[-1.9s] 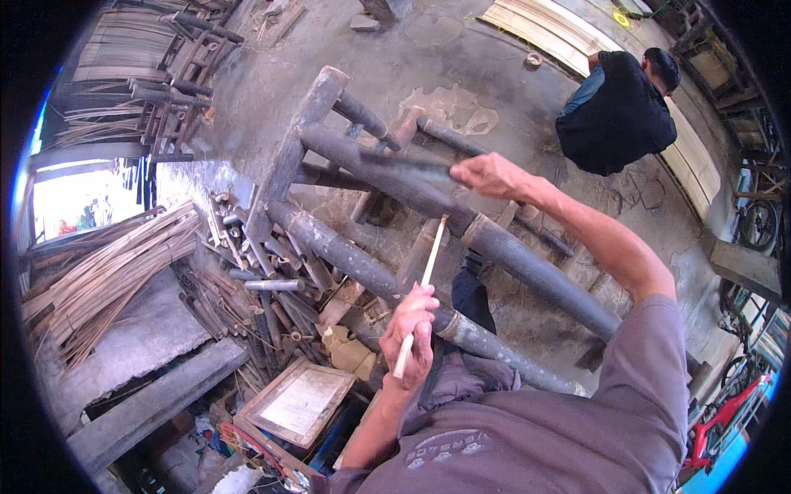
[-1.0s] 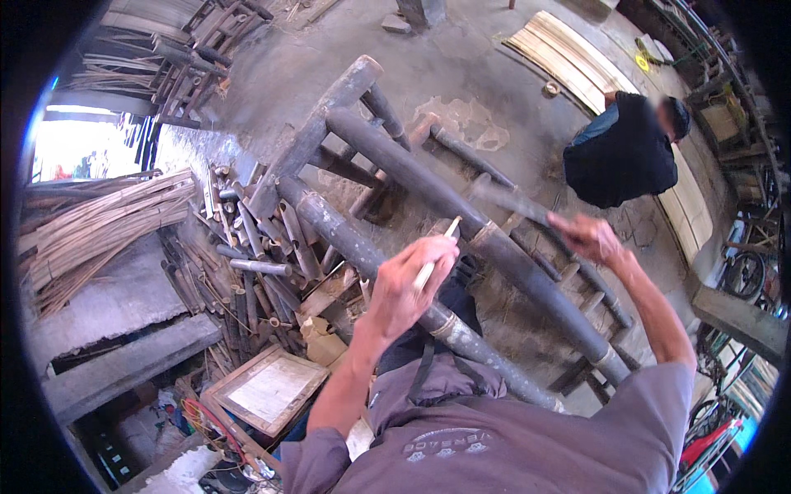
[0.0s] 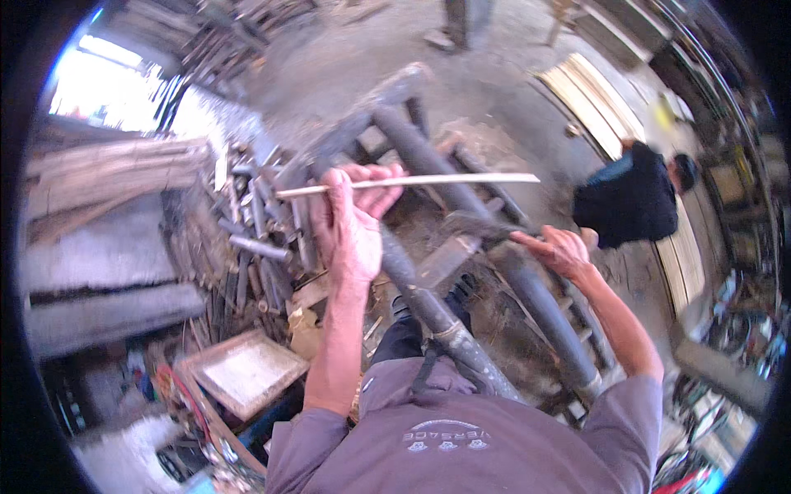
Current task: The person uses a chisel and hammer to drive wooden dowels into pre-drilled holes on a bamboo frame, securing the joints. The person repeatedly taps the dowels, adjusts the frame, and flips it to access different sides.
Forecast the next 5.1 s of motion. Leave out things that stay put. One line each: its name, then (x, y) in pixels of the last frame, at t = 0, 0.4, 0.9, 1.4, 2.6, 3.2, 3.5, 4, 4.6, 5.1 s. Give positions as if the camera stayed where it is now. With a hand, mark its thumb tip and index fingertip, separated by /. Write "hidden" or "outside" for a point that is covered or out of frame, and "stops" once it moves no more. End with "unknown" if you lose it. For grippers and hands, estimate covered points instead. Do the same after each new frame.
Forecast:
machete with dark handle: (504, 231) (451, 227) (269, 268) (247, 166) (278, 103) (274, 71) (216, 94) (331, 13) outside (334, 83)
thin bamboo dowel stick: (408, 182) (346, 296) (276, 335) (245, 323) (194, 158) (183, 125) (197, 107) (225, 55) (303, 6) (369, 5)
left hand: (333, 177)/(366, 175) (294, 317)/(306, 315) (263, 338)/(272, 330) (233, 310)/(236, 301) (195, 143)/(207, 137) (184, 117)/(195, 111) (198, 95)/(207, 88) (231, 44)/(243, 41) (322, 4)/(331, 13) (358, 9)/(352, 20)
right hand: (536, 249)/(517, 235) (474, 280)/(475, 249) (286, 286)/(281, 266) (255, 197)/(258, 175) (271, 112)/(274, 108) (271, 79)/(274, 74) (239, 81)/(239, 76) (322, 18)/(327, 15) (349, 11)/(356, 7) (325, 71)/(327, 87)

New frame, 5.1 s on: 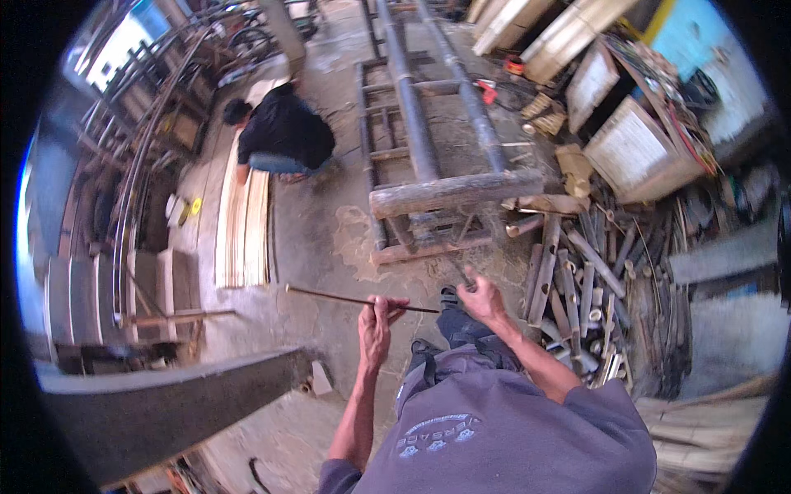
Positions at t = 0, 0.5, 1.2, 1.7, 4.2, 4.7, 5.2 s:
machete with dark handle: (459, 268) (514, 273) (410, 228) (470, 280) (534, 188) (717, 284) (486, 225)
thin bamboo dowel stick: (365, 301) (349, 224) (355, 144) (424, 133) (460, 168) (469, 174) (461, 171)
left hand: (379, 300)/(395, 304) (363, 223)/(372, 225) (368, 148)/(380, 151) (434, 150)/(443, 145) (475, 161)/(469, 169) (478, 170)/(476, 174) (469, 167)/(464, 175)
right hand: (461, 291)/(467, 277) (493, 285)/(495, 290) (399, 228)/(392, 236) (431, 299)/(433, 305) (524, 171)/(530, 175) (540, 213)/(563, 226) (470, 246)/(495, 235)

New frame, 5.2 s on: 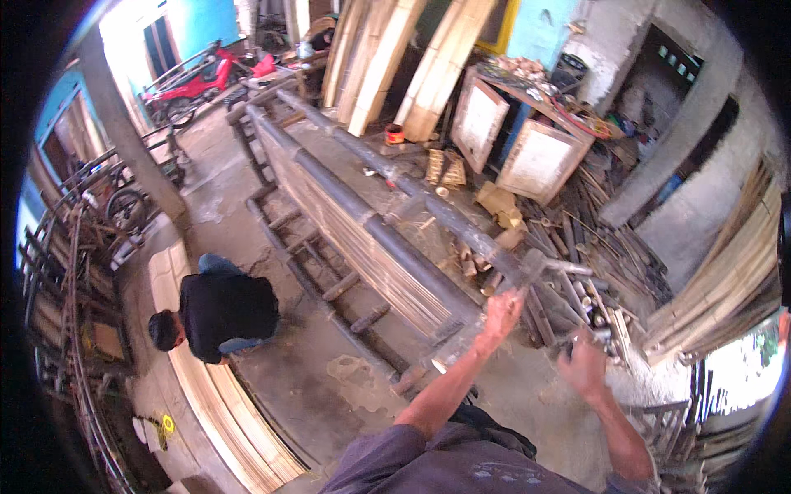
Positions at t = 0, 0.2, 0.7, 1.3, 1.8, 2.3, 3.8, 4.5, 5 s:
machete with dark handle: (571, 331) (640, 283) (724, 297) (563, 327) (619, 299) (535, 309) (507, 324) (506, 381) (467, 340)
thin bamboo dowel stick: (515, 300) (512, 301) (515, 305) (516, 307) (509, 306) (499, 308) (460, 320) (510, 309) (528, 336)
left hand: (523, 294)/(517, 301) (524, 293)/(516, 302) (528, 294)/(521, 299) (527, 292)/(516, 297) (522, 299)/(518, 295) (513, 301)/(504, 308) (449, 310)/(452, 326) (515, 312)/(514, 302) (546, 350)/(553, 336)
right hand: (572, 352)/(582, 333) (623, 306)/(629, 296) (652, 305)/(662, 289) (576, 359)/(585, 338) (601, 327)/(618, 309) (537, 361)/(548, 342) (499, 344)/(497, 339) (519, 412)/(518, 385) (459, 371)/(468, 348)

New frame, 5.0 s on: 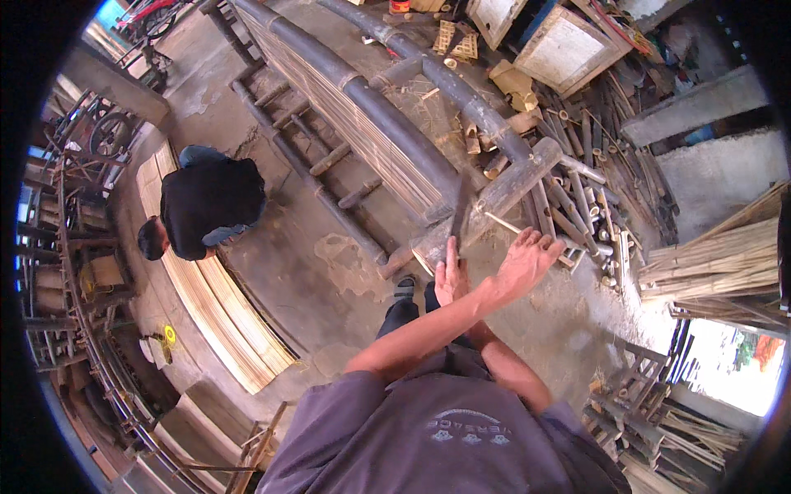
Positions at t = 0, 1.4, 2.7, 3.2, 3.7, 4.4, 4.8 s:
machete with dark handle: (457, 228) (497, 224) (513, 216) (500, 209) (553, 205) (518, 159) (602, 223)
thin bamboo dowel stick: (529, 238) (416, 262) (415, 263) (414, 266) (394, 296) (458, 228) (499, 226)
left hand: (547, 261)/(558, 246) (437, 267)/(416, 258) (439, 262)/(425, 258) (435, 265)/(423, 261) (425, 263)/(409, 260) (408, 208)/(391, 195) (498, 244)/(500, 246)
right hand: (444, 264)/(457, 238) (522, 243)/(537, 238) (543, 219)/(554, 216) (522, 210)/(538, 227) (562, 201)/(560, 221) (518, 211)/(514, 188) (568, 270)/(594, 248)

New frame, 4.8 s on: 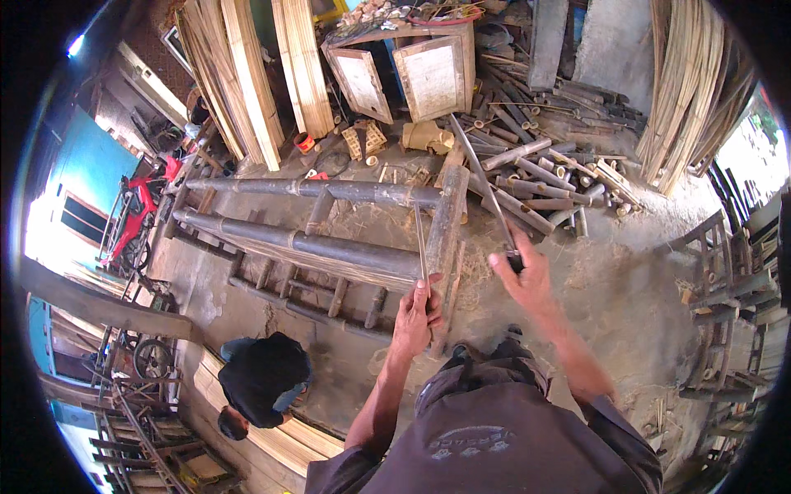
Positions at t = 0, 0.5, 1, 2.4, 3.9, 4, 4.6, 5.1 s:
machete with dark handle: (489, 200) (473, 279) (513, 271) (653, 292) (519, 383) (514, 388) (502, 403) (555, 384)
thin bamboo dowel stick: (424, 269) (500, 273) (563, 277) (605, 308) (477, 303) (477, 304) (476, 314) (477, 313)
left hand: (429, 283)/(441, 281) (498, 288)/(503, 280) (566, 286)/(564, 276) (602, 326)/(599, 317) (482, 307)/(467, 308) (482, 308)/(467, 309) (475, 320)/(469, 318) (472, 320)/(467, 319)
right hand: (493, 257)/(506, 221) (518, 292)/(517, 278) (562, 287)/(560, 271) (649, 292)/(646, 294) (491, 401)/(507, 398) (489, 402)/(503, 400) (485, 415)/(495, 414) (526, 396)/(531, 396)

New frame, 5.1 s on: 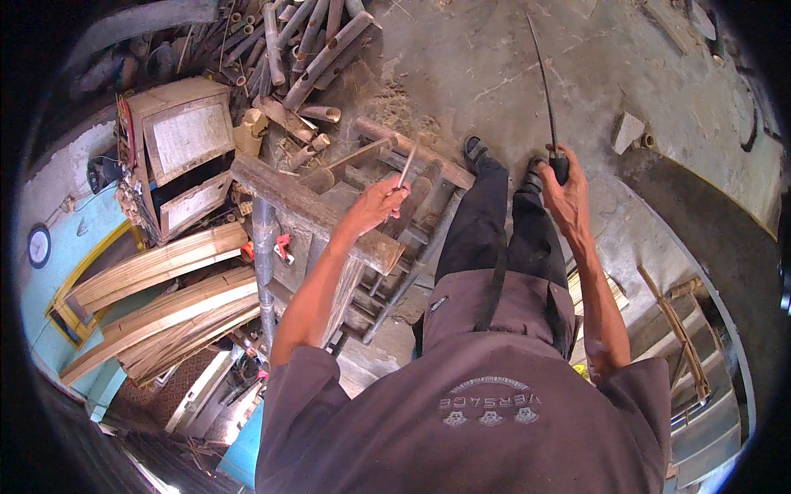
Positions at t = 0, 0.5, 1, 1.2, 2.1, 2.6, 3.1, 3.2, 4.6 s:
machete with dark handle: (550, 111) (542, 141) (532, 144) (477, 185) (544, 140) (630, 95) (469, 192) (522, 170) (457, 195)
left hand: (407, 193)/(407, 194) (397, 186)/(400, 186) (406, 196)/(405, 197) (408, 199)/(406, 199) (419, 180)/(414, 193) (420, 183)/(414, 195) stops
right hand: (543, 167)/(551, 152) (540, 190)/(550, 174) (527, 184)/(537, 168) (497, 203)/(502, 186) (536, 150)/(538, 143) (537, 133)/(539, 131) (526, 175)/(528, 167) (529, 166)/(533, 162) (514, 175)/(513, 166)

